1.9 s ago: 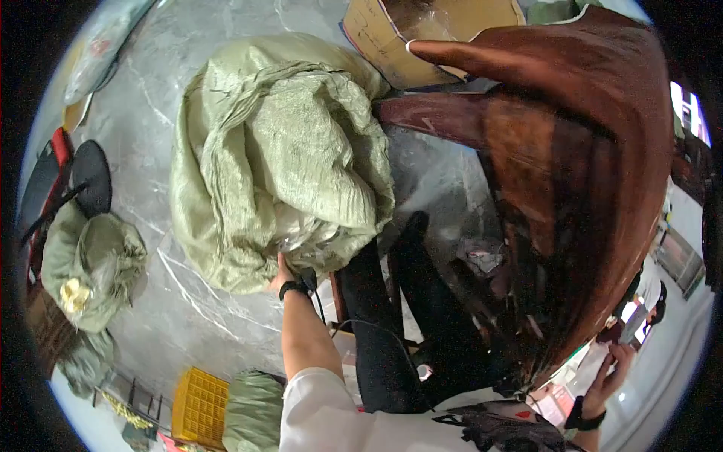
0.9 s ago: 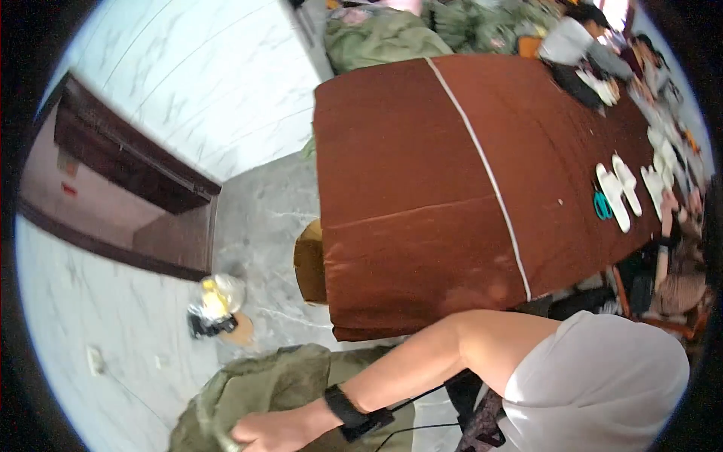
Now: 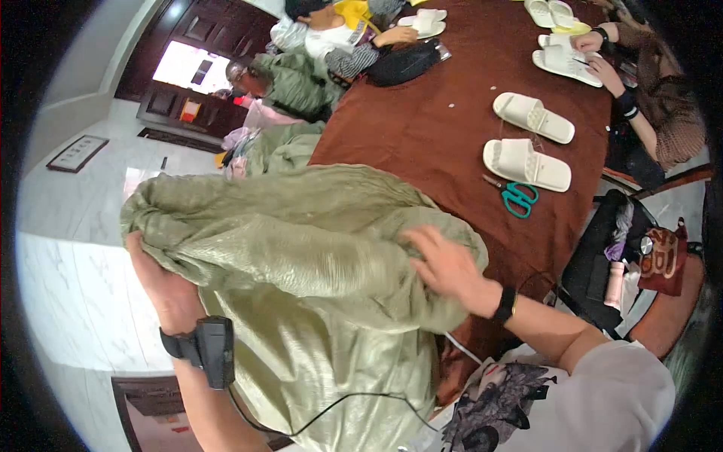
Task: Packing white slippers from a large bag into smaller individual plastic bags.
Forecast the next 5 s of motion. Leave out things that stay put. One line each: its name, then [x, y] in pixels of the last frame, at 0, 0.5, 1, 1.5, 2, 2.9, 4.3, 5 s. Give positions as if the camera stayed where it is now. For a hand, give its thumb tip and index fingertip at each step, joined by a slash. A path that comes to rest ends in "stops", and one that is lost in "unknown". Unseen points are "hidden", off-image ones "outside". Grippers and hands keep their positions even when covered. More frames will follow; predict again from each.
large green woven sack: [316, 288] [353, 278] [333, 339] [355, 320] [313, 234] [282, 256] [364, 299] [340, 287]
left hand: [131, 232]/[148, 208] [291, 282]/[300, 262] [259, 444]/[246, 434] [203, 438]/[189, 426] [87, 365]/[79, 353] [125, 396]/[131, 388] [412, 335]/[403, 308] [389, 335]/[387, 326]
right hand: [404, 272]/[404, 241] [315, 334]/[315, 312] [322, 314]/[319, 299] [382, 283]/[387, 273] [417, 183]/[417, 185] [374, 286]/[351, 264] [487, 289]/[476, 278] [421, 259]/[430, 242]

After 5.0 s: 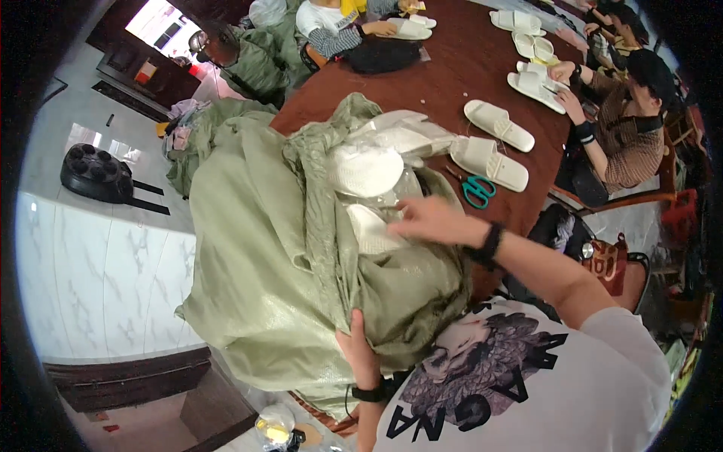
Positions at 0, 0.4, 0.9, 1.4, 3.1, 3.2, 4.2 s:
large green woven sack: [299, 254] [298, 244] [263, 265] [280, 263] [272, 276] [273, 280] [255, 256]
bagged pair of white slippers: [373, 226] [381, 197] [388, 165] [379, 184] [439, 126] stops
left hand: [353, 310]/[346, 303] [318, 334]/[313, 326] [264, 329]/[260, 327] [260, 357]/[243, 353] [383, 351]/[381, 329] [383, 353]/[380, 330] [250, 352]/[250, 341]
right hand: [395, 229]/[401, 216] [387, 202]/[377, 183] [415, 115]/[410, 117] [403, 146]/[404, 145] [375, 257]/[359, 263] [378, 253]/[361, 259] [396, 264]/[387, 258]

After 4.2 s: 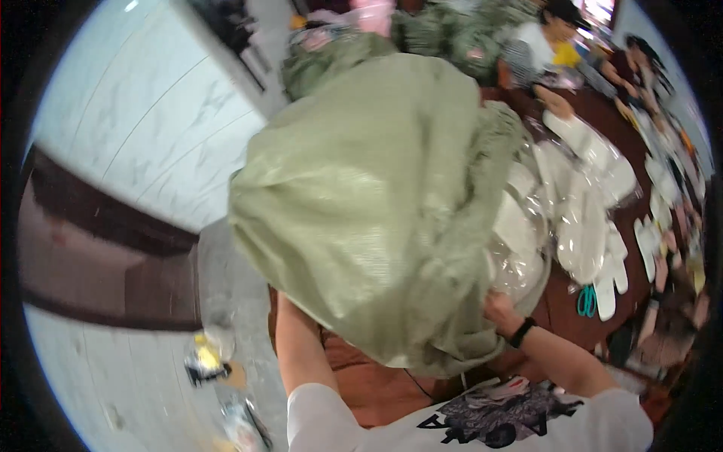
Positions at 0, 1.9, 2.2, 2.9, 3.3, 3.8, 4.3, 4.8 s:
large green woven sack: [373, 209] [384, 159] [374, 150] [349, 161] [354, 159] [346, 192] stops
pair of white slippers: hidden [519, 294] [519, 294] [519, 294] [519, 294] [519, 294] [536, 296] [468, 354]
clear plastic bag: hidden [517, 296] [517, 296] [517, 296] [517, 296] [517, 296] [536, 300] [474, 354]
left hand: [276, 296]/[279, 281] [453, 320]/[451, 299] [432, 305]/[426, 286] [354, 326]/[343, 312] [403, 333]/[388, 318] [441, 350]/[439, 331] [499, 327]/[504, 309] [427, 386]/[409, 366]
right hand: [479, 308]/[476, 298] [534, 270]/[531, 252] [536, 267]/[534, 242] [537, 278]/[536, 252] [549, 300]/[553, 273] [562, 368]/[568, 353] [571, 344]/[580, 325] [540, 357]/[542, 348]

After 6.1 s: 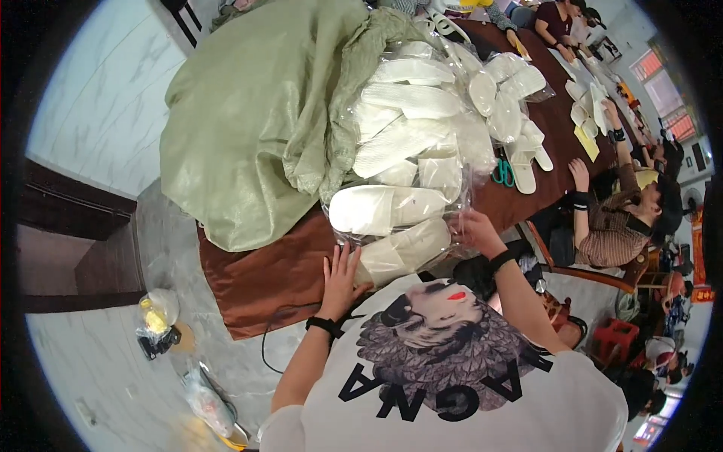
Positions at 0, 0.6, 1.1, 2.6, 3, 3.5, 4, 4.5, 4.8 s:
pair of white slippers: [395, 231] [386, 236] [406, 217] [391, 237] [397, 225] [428, 220] [429, 214] [417, 213] [424, 221]
clear plastic bag: [400, 228] [392, 234] [412, 213] [390, 234] [389, 224] [398, 227] [383, 220] [366, 226] [349, 241]
left hand: [370, 284]/[358, 247] [354, 280]/[340, 227] [350, 256]/[338, 225] [327, 233]/[330, 238] [330, 235]/[334, 238] [328, 226]/[331, 230] [312, 223]/[309, 228] [323, 241]/[321, 244] [305, 245]/[302, 246]
right hand: [461, 221]/[455, 219] [429, 232]/[429, 215] [454, 199]/[450, 183] [437, 237]/[430, 220] [438, 206]/[440, 195] [470, 194]/[466, 187] [478, 189]/[475, 184] [468, 186]/[466, 181] [475, 192]/[472, 187]

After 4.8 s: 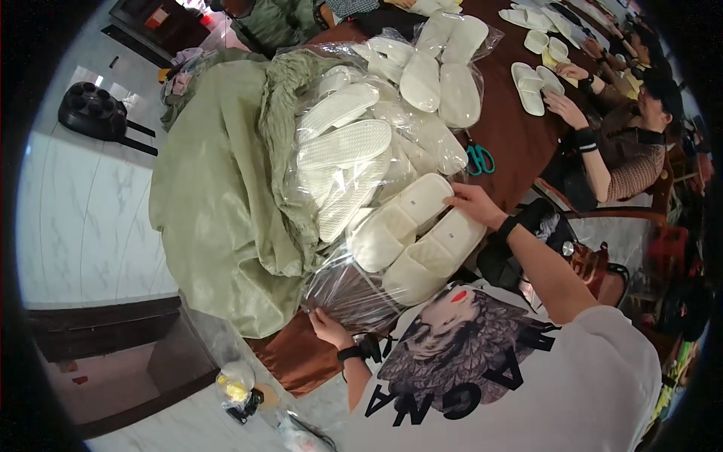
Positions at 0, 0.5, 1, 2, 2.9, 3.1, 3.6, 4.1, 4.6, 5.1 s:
pair of white slippers: [418, 240] [429, 255] [499, 170] [516, 106] stops
clear plastic bag: [356, 288] [363, 295] [377, 274] [363, 296] [377, 278] [380, 282] hidden hidden hidden hidden
pair of white slippers: [452, 40] [452, 40] [452, 40] [449, 43] [481, 25] [432, 49] [369, 270] [375, 269] [374, 277] [372, 270]
clear plastic bag: [456, 40] [456, 40] [456, 40] [454, 43] [484, 27] [445, 54] [377, 267] [377, 267] [377, 275] [374, 268]
left hand: [318, 309]/[318, 309] [317, 279]/[309, 273] [311, 278]/[309, 279] [314, 274]/[300, 275] [351, 294]/[332, 291] [338, 291]/[333, 286] [321, 305]/[321, 302] [327, 293]/[323, 293] [321, 302]/[325, 299] [319, 305]/[320, 299]
right hand: [449, 201]/[446, 195] [458, 220]/[462, 215] [549, 159]/[544, 153] [485, 47]/[486, 54] [529, 27]/[523, 17] [508, 77]/[495, 59] [443, 241]/[437, 236] [416, 231]/[412, 227] [412, 259]/[409, 256] [422, 265]/[419, 259]

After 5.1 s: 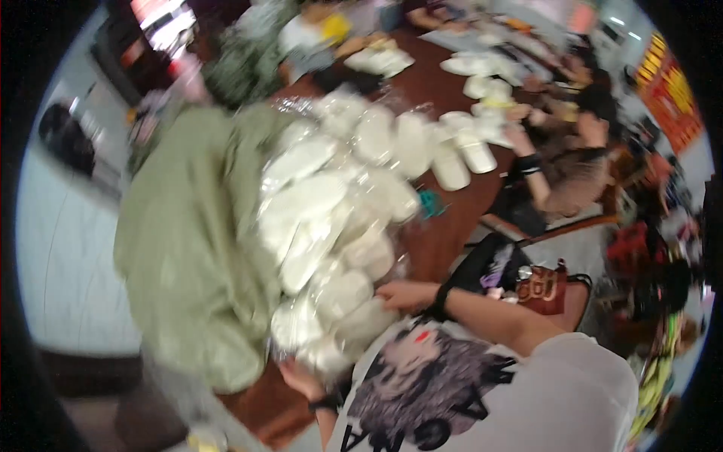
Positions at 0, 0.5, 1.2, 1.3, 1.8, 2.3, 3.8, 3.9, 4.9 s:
pair of white slippers: [333, 322] [332, 321] [324, 331] [330, 331] [325, 330] [322, 331] [343, 309] [340, 306] [367, 283]
clear plastic bag: [336, 320] [333, 319] [325, 329] [330, 329] [325, 330] [321, 333] [324, 322] [314, 325] [317, 338]
left hand: [285, 362]/[286, 356] [284, 353]/[272, 351] [282, 361]/[277, 358] [282, 361]/[277, 357] [279, 362]/[275, 358] [274, 368]/[278, 366] [254, 344]/[257, 343] [250, 348]/[253, 349] [283, 369]/[284, 369]
right hand: [382, 310]/[378, 306] [364, 305]/[358, 286] [370, 307]/[360, 300] [369, 307]/[360, 297] [353, 302]/[349, 292] [344, 295]/[352, 287] [368, 280]/[365, 269] [373, 275]/[372, 265] [397, 242]/[400, 238]

